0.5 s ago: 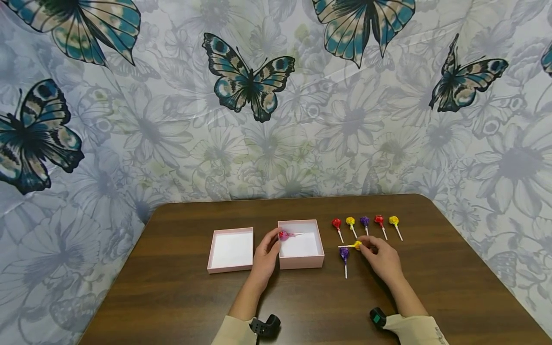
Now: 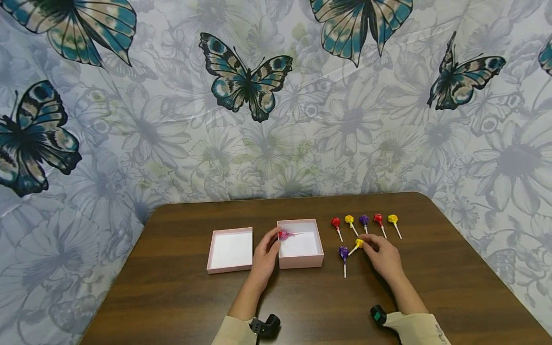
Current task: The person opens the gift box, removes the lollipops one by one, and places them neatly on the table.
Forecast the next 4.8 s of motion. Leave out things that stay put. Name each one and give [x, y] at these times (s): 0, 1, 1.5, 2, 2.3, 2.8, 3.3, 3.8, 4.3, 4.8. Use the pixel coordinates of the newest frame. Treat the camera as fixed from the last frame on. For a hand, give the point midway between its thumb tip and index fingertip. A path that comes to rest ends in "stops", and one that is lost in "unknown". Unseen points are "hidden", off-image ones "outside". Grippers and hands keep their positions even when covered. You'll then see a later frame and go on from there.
right hand: [363, 242] [362, 248] [361, 246] [364, 242] [368, 238] [345, 222] [314, 220] [296, 228] [287, 232] [285, 233]

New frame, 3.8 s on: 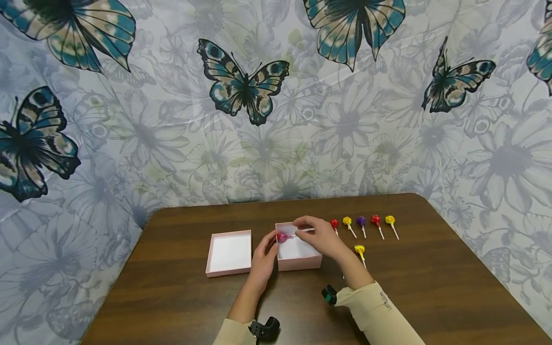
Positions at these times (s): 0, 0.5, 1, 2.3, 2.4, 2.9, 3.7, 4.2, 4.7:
pink lollipop: [285, 237] [285, 237] [285, 237] [283, 243] [284, 243] [284, 244] [287, 232] [302, 222] [328, 224]
right hand: [294, 230] [285, 234] [284, 235] [279, 244] [279, 244] [280, 245] [283, 232] [299, 222] [325, 219]

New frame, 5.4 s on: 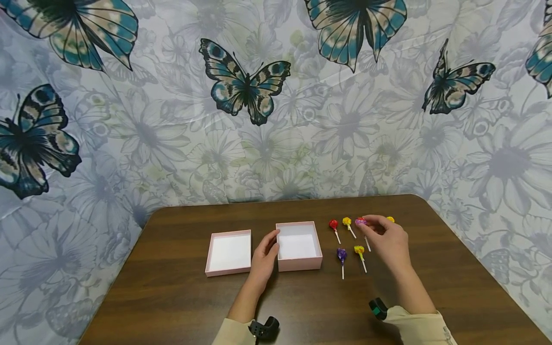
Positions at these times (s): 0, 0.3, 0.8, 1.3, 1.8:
pink lollipop: [363, 229] [373, 239] [377, 247] [378, 253] [378, 256]
right hand: [361, 223] [372, 230] [377, 240] [376, 247] [375, 249]

